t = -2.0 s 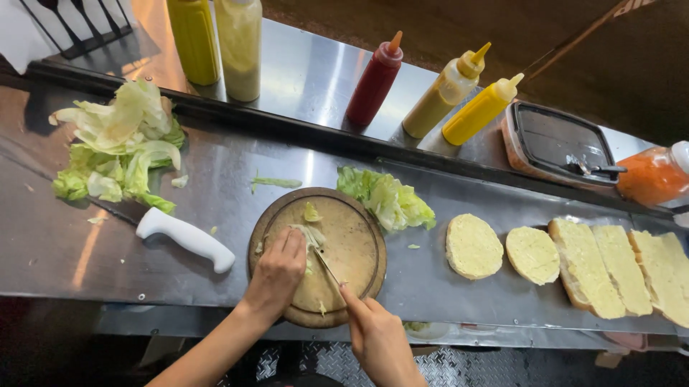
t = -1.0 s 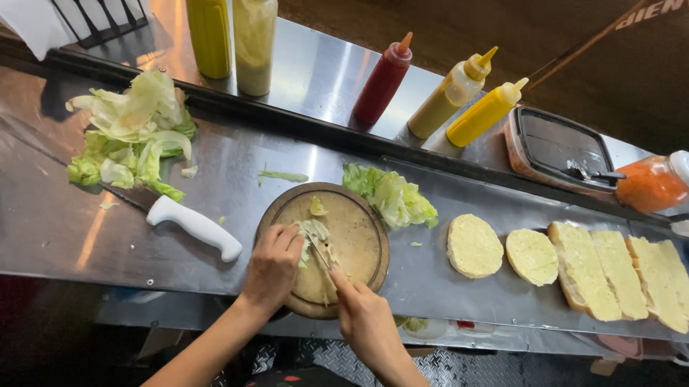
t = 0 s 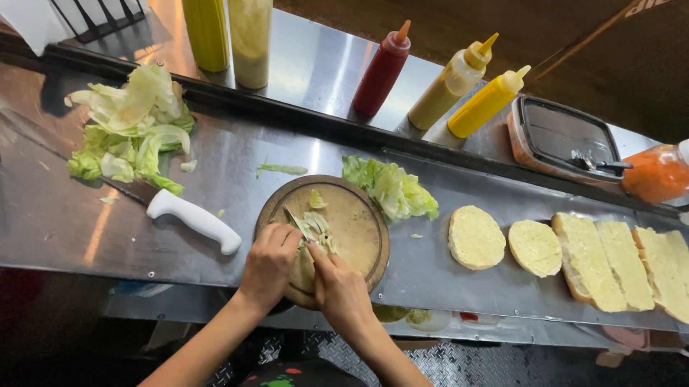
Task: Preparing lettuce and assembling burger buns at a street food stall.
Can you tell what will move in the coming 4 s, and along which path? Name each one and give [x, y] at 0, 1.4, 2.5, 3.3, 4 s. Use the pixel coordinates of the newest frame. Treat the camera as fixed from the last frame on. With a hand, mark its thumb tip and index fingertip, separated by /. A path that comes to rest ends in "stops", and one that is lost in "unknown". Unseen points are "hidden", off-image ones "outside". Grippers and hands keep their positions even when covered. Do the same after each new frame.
small black-handled knife: [305, 232] [319, 272] [345, 262] [352, 236] [360, 237]
small bunch of pale lettuce shreds: [313, 229] [310, 244] [320, 247] [334, 240] [334, 240]
small yellow-green lettuce piece: [317, 199] [317, 199] [317, 199] [315, 203] [288, 218]
left hand: [296, 246]/[298, 239] [290, 248]/[291, 242] [305, 237]/[307, 224] [309, 215]/[321, 219] [267, 174]/[274, 168]
right hand: [320, 274]/[311, 246] [332, 299]/[323, 270] [368, 302]/[355, 275] [361, 259]/[361, 240] [367, 260]/[367, 248]

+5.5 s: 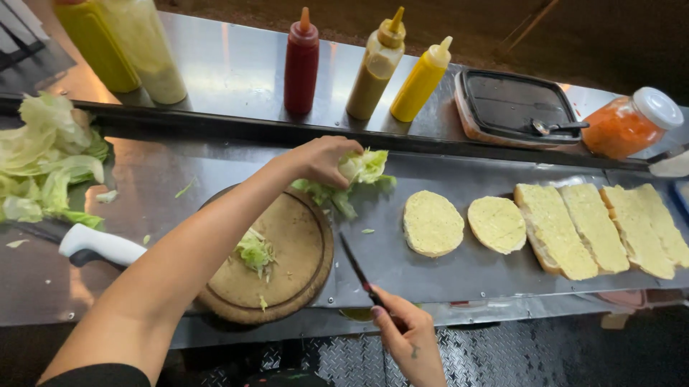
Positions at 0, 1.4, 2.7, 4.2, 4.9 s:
small black-handled knife: [361, 274] [282, 259] [278, 252] [273, 258] [285, 262]
light green lettuce chunk: [361, 168] [226, 245] [256, 252] [256, 250] [257, 244]
left hand: [343, 184]/[362, 154] [229, 260]/[238, 208] [256, 288]/[253, 235] [257, 284]/[240, 234] [260, 280]/[239, 233]
right hand: [372, 312]/[365, 289] [299, 287]/[292, 262] [292, 285]/[284, 260] [289, 293]/[284, 265] [298, 303]/[295, 274]

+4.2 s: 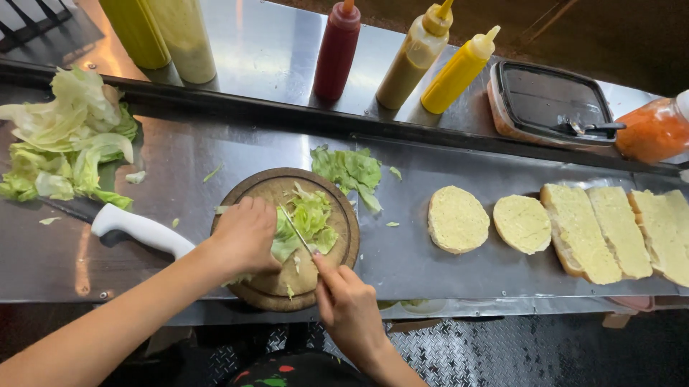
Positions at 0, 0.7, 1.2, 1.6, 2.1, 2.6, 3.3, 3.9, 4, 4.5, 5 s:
small black-handled knife: [305, 244] [316, 249] [292, 235] [305, 249] [291, 244] [291, 255] [278, 232] [307, 277] [308, 263] [283, 248] [285, 256]
light green lettuce chunk: [283, 234] [285, 228] [282, 227] [283, 228] [276, 230] [274, 228] stops
left hand: [283, 267]/[267, 217] [286, 263]/[266, 216] [284, 259]/[265, 219] [286, 262]/[268, 216] [277, 262]/[265, 216] [275, 259]/[262, 220] [276, 254]/[260, 217] [278, 248]/[254, 217] [280, 247]/[251, 215] [271, 250]/[251, 219] [271, 251]/[250, 219]
right hand: [319, 280]/[315, 252] [328, 290]/[326, 262] [300, 269]/[294, 243] [320, 289]/[318, 260] [304, 282]/[301, 255] [302, 286]/[298, 259] [285, 264]/[283, 239] [322, 308]/[317, 281] [323, 305]/[319, 276] [288, 282]/[286, 255] [298, 297]/[296, 267]

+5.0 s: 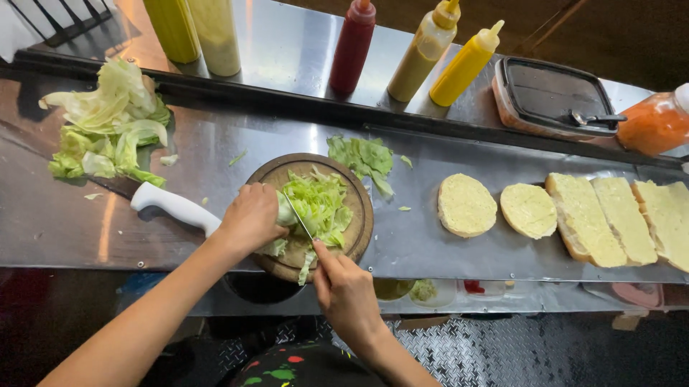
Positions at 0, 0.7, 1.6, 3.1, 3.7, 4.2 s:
small black-handled knife: [306, 230] [316, 252] [300, 213] [295, 224] [294, 224] [308, 249]
left hand: [289, 234]/[269, 203] [280, 233]/[269, 204] [275, 214]/[277, 203] [278, 226]/[270, 202] stops
right hand: [318, 268]/[316, 240] [334, 290]/[328, 262] [305, 249]/[308, 220] [305, 255]/[302, 229] [303, 259]/[302, 230] [320, 280]/[316, 253]

